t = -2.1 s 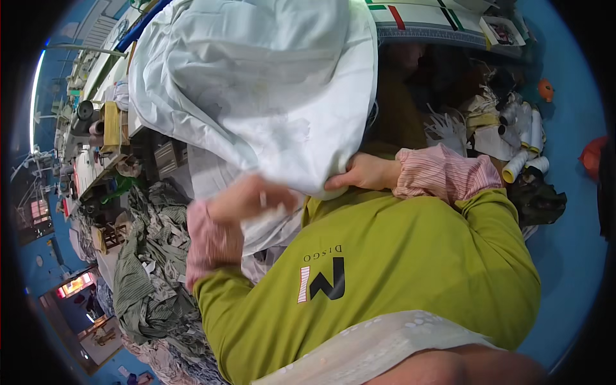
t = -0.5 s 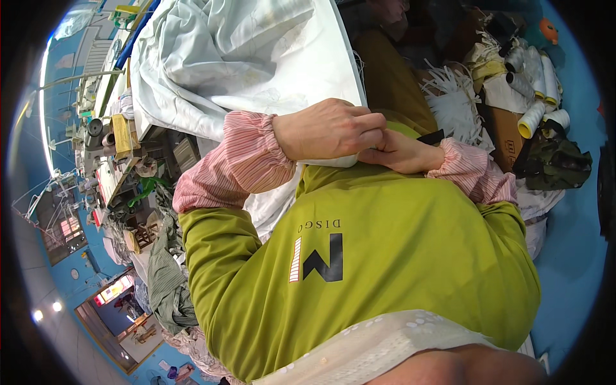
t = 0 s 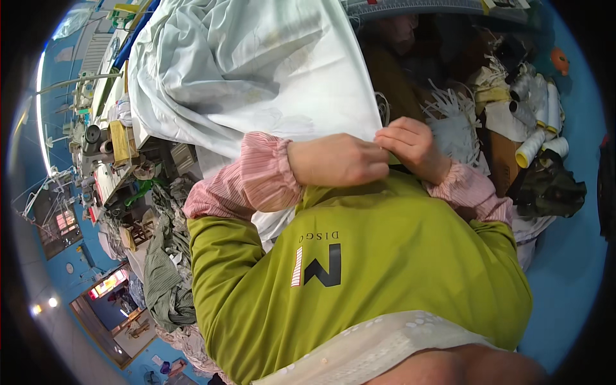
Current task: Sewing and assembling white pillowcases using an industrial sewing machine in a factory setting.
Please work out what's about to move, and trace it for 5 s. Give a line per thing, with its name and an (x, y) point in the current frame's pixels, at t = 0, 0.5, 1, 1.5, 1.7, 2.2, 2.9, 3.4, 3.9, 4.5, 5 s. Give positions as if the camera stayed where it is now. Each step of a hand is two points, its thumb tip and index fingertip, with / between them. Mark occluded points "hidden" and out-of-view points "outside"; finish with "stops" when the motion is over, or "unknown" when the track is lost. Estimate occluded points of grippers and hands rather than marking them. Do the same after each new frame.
pale blue-white pillowcase fabric: (260, 72) (248, 50) (268, 35) (265, 24) (259, 22) (255, 18) (248, 50) (242, 91) (273, 96) (256, 125) (220, 122)
left hand: (367, 179)/(365, 171) (420, 98)/(438, 78) (265, 17)/(253, 6) outside outside outside outside (220, 62)/(217, 51) (224, 55)/(214, 48) (253, 218)/(269, 218) (232, 211)/(246, 219)
right hand: (389, 144)/(381, 139) (385, 140)/(382, 134) (383, 111)/(379, 103) (368, 61)/(362, 51) (357, 38)/(350, 28) outside (336, 64)/(330, 58) (271, 189)/(281, 178) (373, 213)/(365, 199) (311, 230)/(306, 218) (259, 98)/(241, 88)

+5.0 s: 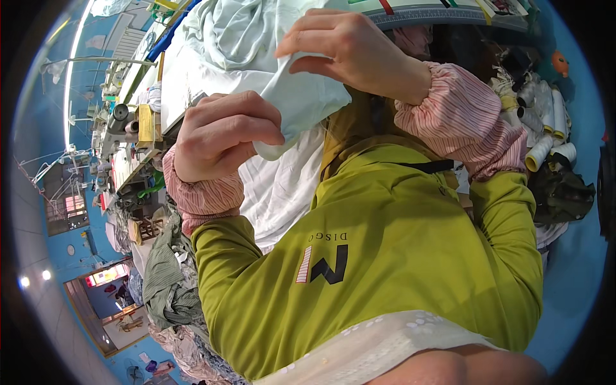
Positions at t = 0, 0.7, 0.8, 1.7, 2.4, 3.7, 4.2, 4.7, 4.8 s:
pale blue-white pillowcase fabric: (269, 63) (304, 47) (304, 45) (298, 24) (302, 27) outside outside (160, 66) (203, 60)
left hand: (264, 138)/(277, 136) (294, 31)/(287, 17) (294, 31)/(288, 17) outside outside outside outside (81, 196)/(77, 197) (95, 233)/(91, 228)
right hand: (299, 59)/(287, 47) (405, 126)/(399, 123) (405, 124)/(400, 121) (383, 53)/(374, 43) outside unknown

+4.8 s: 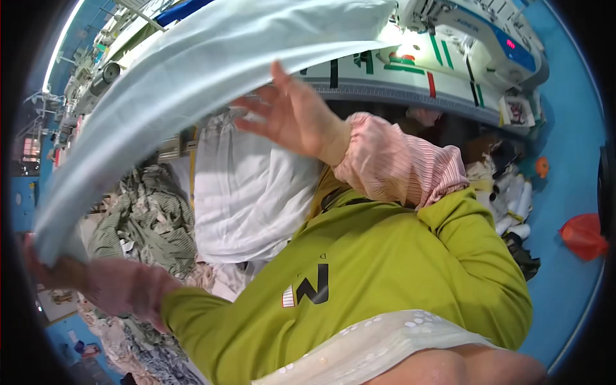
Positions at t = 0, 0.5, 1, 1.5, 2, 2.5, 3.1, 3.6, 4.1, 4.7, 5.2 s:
pale blue-white pillowcase fabric: (212, 63) (210, 139) (188, 159) (264, 127) (303, 86) (315, 62) (341, 74) (335, 56) (323, 62) (296, 93) (338, 174)
left hand: (50, 250)/(45, 241) (99, 282)/(99, 274) (93, 290)/(95, 285) (122, 267)/(124, 263) (382, 93)/(388, 80) (364, 69)/(371, 57) (359, 33)/(360, 23) (348, 9)/(347, 6) outside (251, 58)/(250, 48) (305, 113)/(305, 99)
right hand: (274, 59)/(240, 77) (313, 137)/(306, 125) (273, 111)/(272, 104) (356, 169)/(358, 168) (403, 193)/(406, 191) (401, 176)/(403, 174) (402, 125)/(405, 120) (396, 79)/(396, 75) (388, 58)/(387, 55) (343, 164)/(336, 145) (388, 237)/(380, 229)

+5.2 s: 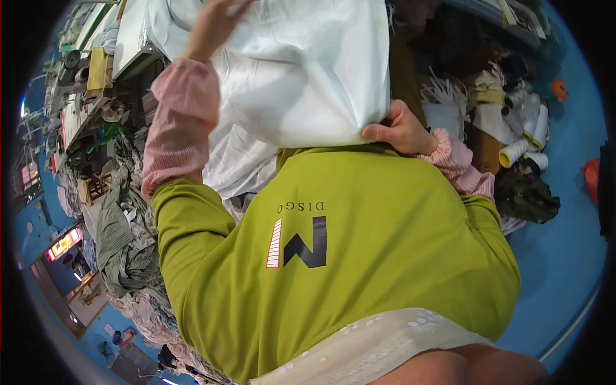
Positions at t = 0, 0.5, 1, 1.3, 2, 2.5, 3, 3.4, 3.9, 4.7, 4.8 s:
pale blue-white pillowcase fabric: (289, 58) (274, 57) (276, 3) outside outside outside outside outside outside outside outside
left hand: (251, 6)/outside (352, 141)/(372, 138) (371, 40)/(391, 24) outside outside unknown
right hand: (365, 135)/(354, 126) (372, 168)/(377, 163) (395, 104)/(390, 99) (401, 93)/(395, 84) (389, 25)/(381, 13) (392, 6)/outside (389, 1)/outside stops

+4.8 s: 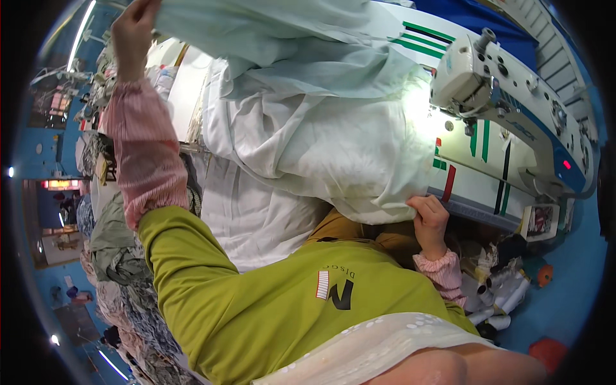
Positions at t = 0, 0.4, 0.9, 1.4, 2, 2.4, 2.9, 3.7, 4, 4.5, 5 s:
pale blue-white pillowcase fabric: (313, 101) (321, 100) (339, 105) (339, 106) (353, 111) (347, 114) (367, 124) (355, 123) (337, 138) (339, 153) (352, 142)
left hand: (155, 0)/outside (160, 9)/(158, 6) (412, 154)/(422, 135) (406, 152)/(413, 146) (365, 41)/(361, 39) (408, 166)/(421, 156) (413, 107)/(420, 97) (351, 119)/(351, 93) (348, 101)/(345, 86) (403, 188)/(399, 192) (384, 176)/(392, 167)
right hand: (421, 210)/(413, 202) (419, 210)/(414, 204) (417, 208)/(413, 201) (417, 211)/(411, 204) (417, 212)/(411, 205) (423, 200)/(416, 193) (434, 147)/(425, 139) (411, 202)/(427, 184) (409, 206)/(425, 193) (429, 219)/(444, 206) (412, 200)/(431, 191)

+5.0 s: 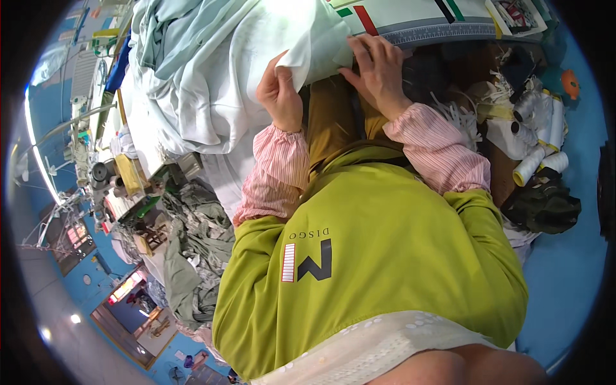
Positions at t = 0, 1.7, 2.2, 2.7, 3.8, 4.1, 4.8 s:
pale blue-white pillowcase fabric: (236, 63) (248, 59) (235, 54) (204, 34) (178, 50) (173, 50) (219, 38)
left hand: (284, 63)/(290, 51) (350, 81)/(345, 66) (310, 45)/(305, 22) (280, 6)/outside outside outside (265, 30)/(254, 19)
right hand: (347, 66)/(351, 43) (376, 60)/(364, 54) (359, 56)/(348, 50) (331, 10)/(319, 7) (315, 8)/outside (314, 9)/outside (308, 73)/(302, 72)

